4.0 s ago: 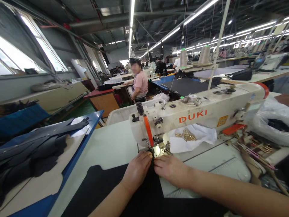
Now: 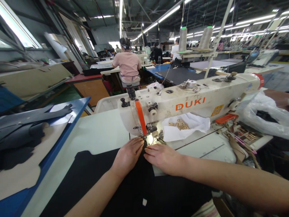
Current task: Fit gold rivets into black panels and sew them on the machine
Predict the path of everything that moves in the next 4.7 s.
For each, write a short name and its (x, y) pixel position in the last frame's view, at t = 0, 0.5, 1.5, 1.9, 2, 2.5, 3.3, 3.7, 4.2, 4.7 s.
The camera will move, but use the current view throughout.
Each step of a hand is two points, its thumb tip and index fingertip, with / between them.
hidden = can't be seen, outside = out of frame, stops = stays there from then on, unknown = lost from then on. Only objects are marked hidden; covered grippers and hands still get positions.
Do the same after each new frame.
black fabric panel: (131, 189) (130, 200) (131, 196) (131, 197) (131, 197) (130, 197) (130, 192) (130, 189) (131, 185) (130, 191)
left hand: (144, 145)/(146, 143) (143, 149)/(145, 150) (143, 150)/(146, 149) stops
right hand: (149, 161)/(145, 157) (150, 172)/(145, 167) (149, 170)/(146, 167) (150, 170)/(146, 167) (150, 170)/(146, 167) (149, 171)/(146, 167) (146, 161)/(145, 157) (145, 160)/(145, 157) (145, 160)/(144, 157) (148, 166)/(146, 163)

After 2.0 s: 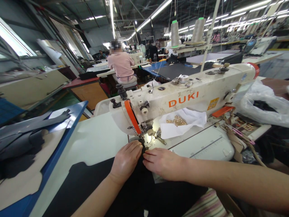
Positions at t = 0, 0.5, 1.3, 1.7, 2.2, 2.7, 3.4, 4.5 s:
black fabric panel: (131, 195) (131, 195) (130, 190) (130, 188) (131, 184) (131, 190) (134, 188) (133, 187)
left hand: (141, 149)/(144, 148) (141, 150)/(144, 148) (140, 152)/(144, 147) (139, 153)/(143, 147) (139, 152)/(142, 147) (141, 151)/(144, 146) (142, 146)/(144, 143) (141, 145)/(143, 141)
right hand: (149, 168)/(145, 165) (148, 169)/(145, 165) (145, 159)/(144, 155) (145, 159)/(144, 155) (144, 159)/(144, 155) (147, 164)/(145, 161) (148, 157)/(148, 157) (147, 156)/(147, 156)

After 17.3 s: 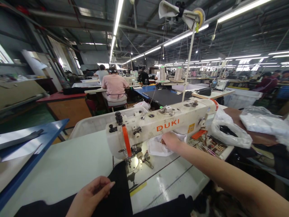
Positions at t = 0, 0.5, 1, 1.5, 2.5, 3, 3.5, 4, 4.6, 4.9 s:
small black strap: (110, 183) (110, 184) (111, 185) (112, 185) (110, 194) (110, 190) (114, 192) (115, 190) (116, 186) (115, 185)
small gold metal fitting: (163, 142) (156, 143) (136, 174) (116, 181) (113, 193) (113, 189) (117, 190) (116, 188) (118, 184) (117, 183)
left hand: (115, 183)/(110, 189) (114, 183)/(112, 186) (114, 184)/(113, 186) (113, 183)/(111, 188) (114, 191)/(110, 190) (115, 190)/(115, 187) (113, 196)/(110, 194) (115, 193)/(110, 194) (116, 191)/(117, 185) (115, 190)/(115, 187)
right hand: (157, 137)/(158, 132) (160, 143)/(158, 143) (138, 174)/(139, 173) (113, 183)/(117, 181) (111, 193)/(115, 194) (110, 189)/(116, 187) (110, 200)/(114, 191) (119, 189)/(118, 195) (121, 185)/(119, 190) (120, 186)/(118, 187)

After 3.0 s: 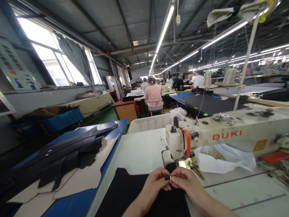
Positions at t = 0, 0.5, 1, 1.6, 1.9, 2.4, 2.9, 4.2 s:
black fabric panel: (151, 206) (151, 206) (151, 206) (151, 206) (151, 206) (151, 206) (151, 206) outside
small black strap: (168, 178) (170, 181) (171, 179) (172, 176) (171, 176) (172, 177) (176, 182) (175, 182)
small gold metal fitting: (171, 178) (172, 180) (172, 178) (173, 175) (172, 175) (172, 175) (176, 180) (174, 178)
left hand: (173, 179)/(170, 177) (169, 184)/(167, 182) (172, 182)/(168, 181) (173, 180)/(171, 176) (172, 180)/(170, 177) (173, 180)/(171, 177) (176, 186)/(174, 182) (173, 192)/(169, 168)
right hand: (170, 176)/(172, 178) (169, 186)/(170, 180) (174, 180)/(174, 185) (176, 177)/(174, 181) (175, 178)/(173, 178) (175, 179)/(173, 178) (179, 183)/(178, 187) (175, 183)/(176, 184)

